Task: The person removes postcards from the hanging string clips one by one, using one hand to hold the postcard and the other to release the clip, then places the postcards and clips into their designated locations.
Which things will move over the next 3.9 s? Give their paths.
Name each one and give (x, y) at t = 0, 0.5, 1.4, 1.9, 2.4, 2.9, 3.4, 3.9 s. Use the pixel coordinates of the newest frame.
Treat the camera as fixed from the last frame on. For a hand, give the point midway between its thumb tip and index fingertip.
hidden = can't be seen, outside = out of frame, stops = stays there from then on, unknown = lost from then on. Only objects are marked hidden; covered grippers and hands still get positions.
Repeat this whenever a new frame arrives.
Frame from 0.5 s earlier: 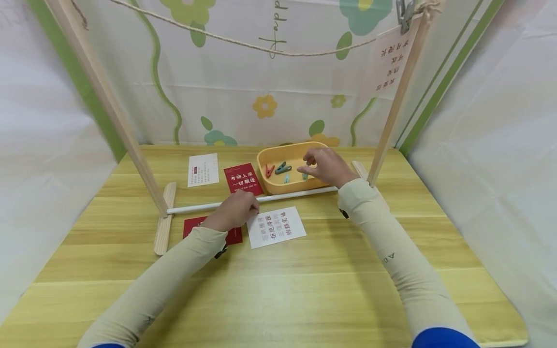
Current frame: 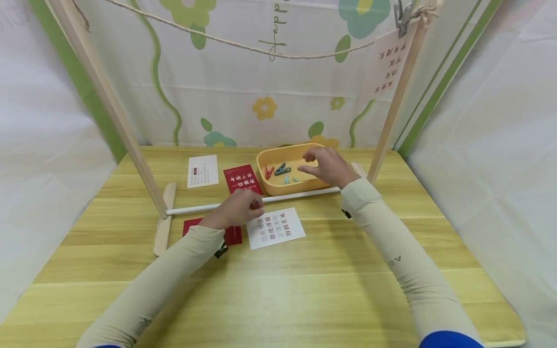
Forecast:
left hand: (264, 213) (270, 205) (277, 183) (281, 171) (287, 161) (290, 151) (293, 142) (300, 136)
right hand: (301, 164) (306, 155) (318, 146) (328, 139) (338, 132) (349, 121) (362, 102) (386, 69)

